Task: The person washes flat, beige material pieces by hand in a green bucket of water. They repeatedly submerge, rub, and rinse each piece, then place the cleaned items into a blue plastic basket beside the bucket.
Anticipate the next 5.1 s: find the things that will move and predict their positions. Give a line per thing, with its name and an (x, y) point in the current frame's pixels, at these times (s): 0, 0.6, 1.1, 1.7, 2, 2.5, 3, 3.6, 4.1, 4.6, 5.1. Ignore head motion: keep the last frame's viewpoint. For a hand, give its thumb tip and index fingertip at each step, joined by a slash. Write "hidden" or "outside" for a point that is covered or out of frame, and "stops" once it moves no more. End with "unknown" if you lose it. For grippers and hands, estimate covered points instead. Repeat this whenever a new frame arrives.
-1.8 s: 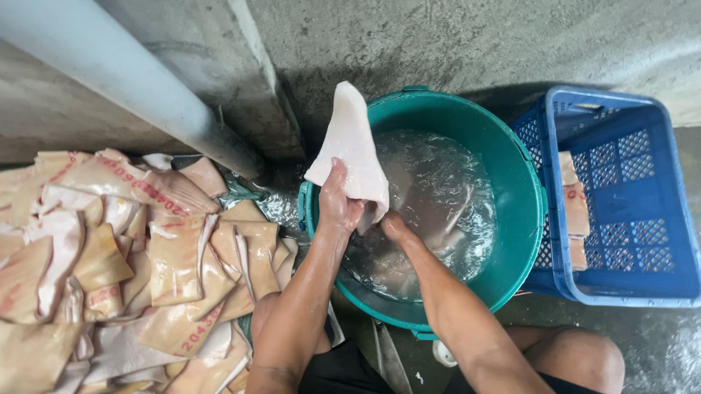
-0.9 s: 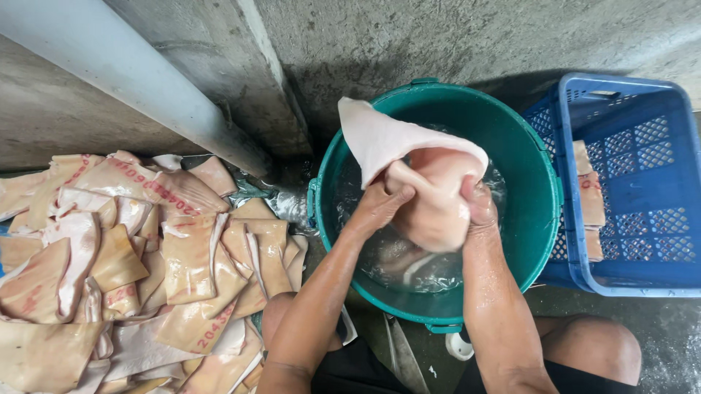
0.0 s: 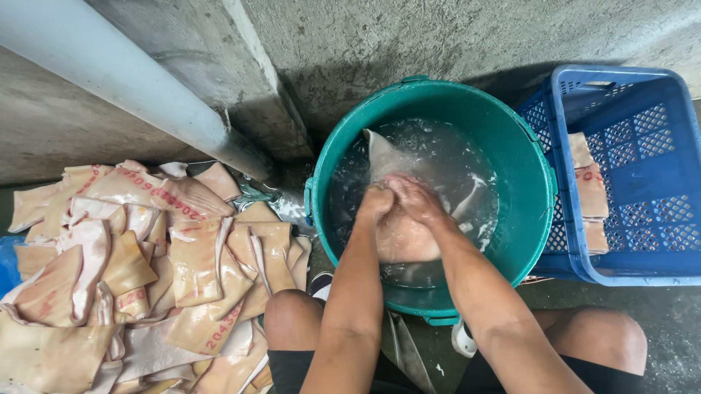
pale pink pork skin piece: (401, 219) (394, 214) (423, 218) (426, 189) (355, 195) (275, 196) (300, 195) (331, 193) stops
beige pork skin piece stamped 2206: hidden hidden hidden hidden hidden hidden hidden hidden hidden (463, 198) (478, 200)
tan pork skin piece with red marks: hidden hidden hidden hidden hidden hidden hidden (413, 257) (413, 257) (413, 257) (450, 257)
left hand: (396, 193)/(391, 190) (380, 186)/(362, 182) (422, 205)/(384, 184) (422, 176)/(412, 153) (353, 152)/(325, 144) (278, 169)/(258, 158) (302, 165)/(290, 142) (406, 196)/(405, 167) (406, 207)/(408, 194) (398, 208)/(394, 187) (436, 239)/(417, 218)
right hand: (395, 184)/(391, 180) (397, 184)/(401, 182) (433, 186)/(434, 180) (461, 148)/(450, 126) (395, 141)/(385, 122) (296, 157)/(301, 148) (310, 154)/(312, 134) (410, 204)/(405, 192) (403, 240)/(403, 240) (411, 233)/(406, 226) (443, 226)/(432, 211)

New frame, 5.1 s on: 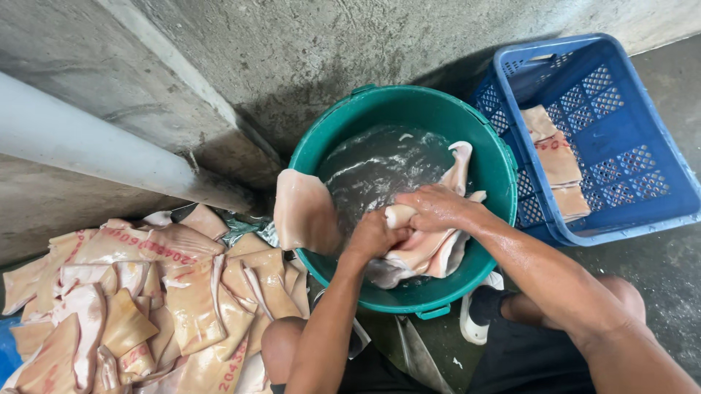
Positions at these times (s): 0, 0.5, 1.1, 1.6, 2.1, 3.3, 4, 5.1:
beige pork skin piece stamped 2206: (444, 192) (416, 184) (345, 149) (381, 170) (384, 191) (376, 205) (405, 194) (380, 195)
tan pork skin piece with red marks: (424, 250) (411, 236) (416, 213) (409, 239) (409, 239) (409, 239) hidden hidden
left hand: (411, 235)/(392, 218) (401, 209)/(390, 195) (346, 152)/(332, 147) (356, 164)/(355, 156) (377, 194)/(365, 189) (355, 188)/(357, 189) (373, 186)/(362, 183) (332, 166)/(341, 169)
right hand: (414, 222)/(403, 209) (423, 254)/(404, 231) (445, 272)/(437, 255) (434, 172)/(431, 158) (401, 182)/(417, 174) (384, 223)/(375, 182) (423, 167)/(417, 148) (420, 155)/(408, 157)

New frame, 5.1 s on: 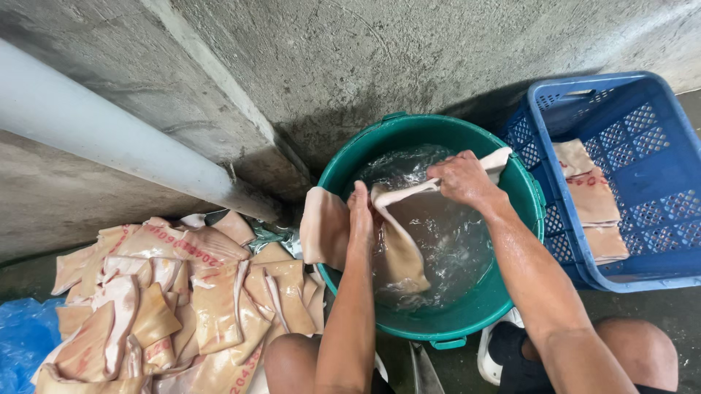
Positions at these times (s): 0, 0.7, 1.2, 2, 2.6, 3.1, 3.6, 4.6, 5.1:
beige pork skin piece stamped 2206: (403, 219) (409, 223) (407, 219) (414, 235) (413, 232) (375, 217) (426, 199) (391, 215) (427, 200)
left hand: (359, 187)/(368, 190) (397, 220)/(389, 222) (376, 195)/(381, 191) (398, 234)/(380, 211) (416, 220)/(410, 205) (368, 204)/(375, 201) (407, 207)/(406, 209) (381, 198)/(394, 201) (380, 194)/(387, 185)
right hand: (446, 183)/(435, 184) (434, 231)/(436, 216) (422, 220)/(410, 219) (432, 236)/(442, 232) (431, 205)/(419, 215) (391, 240)/(374, 208) (450, 170)/(455, 163) (400, 255)/(400, 209) (452, 168)/(430, 162)

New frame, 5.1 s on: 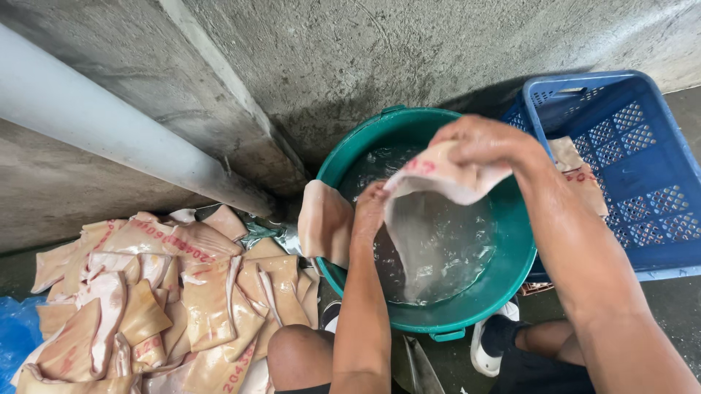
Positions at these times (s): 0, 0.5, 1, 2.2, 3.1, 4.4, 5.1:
beige pork skin piece stamped 2206: (429, 192) (402, 193) (398, 200) (419, 213) (415, 177) (345, 173) (343, 180)
left hand: (381, 186)/(388, 177) (390, 205)/(404, 204) (379, 204)/(390, 209) (393, 193)/(397, 207) (402, 164)/(410, 162) (310, 189)/(289, 178) (321, 230)/(288, 231)
right hand: (457, 159)/(435, 153) (408, 192)/(414, 173) (408, 195)/(409, 188) (430, 191)/(425, 195) (424, 225)/(410, 218) (330, 211)/(316, 186) (348, 164)/(375, 137)

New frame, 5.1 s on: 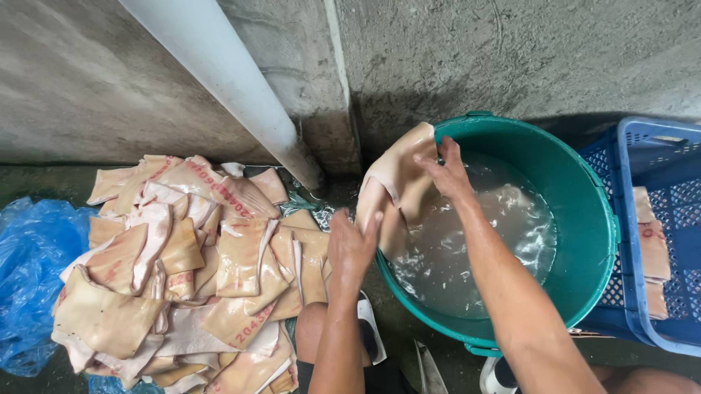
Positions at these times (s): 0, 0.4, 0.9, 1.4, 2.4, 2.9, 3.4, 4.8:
pale pink pork skin piece: (379, 214) (370, 217) (383, 232) (375, 244) (448, 190) (466, 190) (470, 216) outside
beige pork skin piece stamped 2206: (403, 170) (406, 177) (392, 178) (434, 172) (530, 226) (471, 223) (494, 248) outside
left hand: (378, 214)/(342, 208) (381, 229)/(351, 215) (364, 213)/(349, 204) (357, 197)/(341, 173) (413, 171)/(403, 145) (445, 203)/(431, 159) (443, 258)/(445, 191) outside
right hand: (414, 155)/(446, 133) (416, 169)/(413, 158) (414, 189)/(412, 172) (486, 174)/(476, 134) (633, 188)/(611, 168) (516, 187)/(505, 165) (552, 232)/(551, 215) outside

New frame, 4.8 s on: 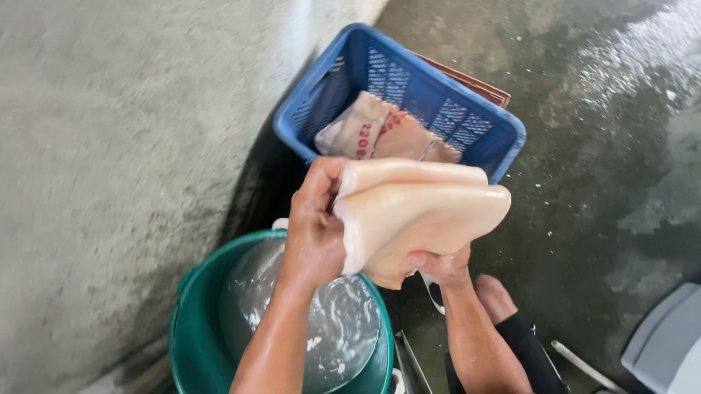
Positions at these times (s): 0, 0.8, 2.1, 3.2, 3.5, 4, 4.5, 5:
pale pink pork skin piece: (414, 172) (443, 136) hidden hidden hidden hidden hidden hidden
beige pork skin piece stamped 2206: (414, 217) (433, 176) (436, 153) stops
tan pork skin piece with red marks: hidden hidden hidden hidden hidden hidden (238, 359) (256, 331)
left hand: (381, 207)/(360, 176) (417, 140)/(422, 130) (382, 151)/(359, 113) (247, 382)/(198, 375) (243, 386)/(201, 376) (238, 379)/(193, 374) (232, 375)/(229, 363) (231, 359)/(222, 350)
right hand: (411, 255)/(427, 195) (443, 178)/(458, 170) (392, 160)/(409, 116) (264, 287)/(233, 260) (268, 266)/(270, 258) (254, 292)/(249, 285) (221, 327)/(200, 316) (302, 317)/(286, 308)

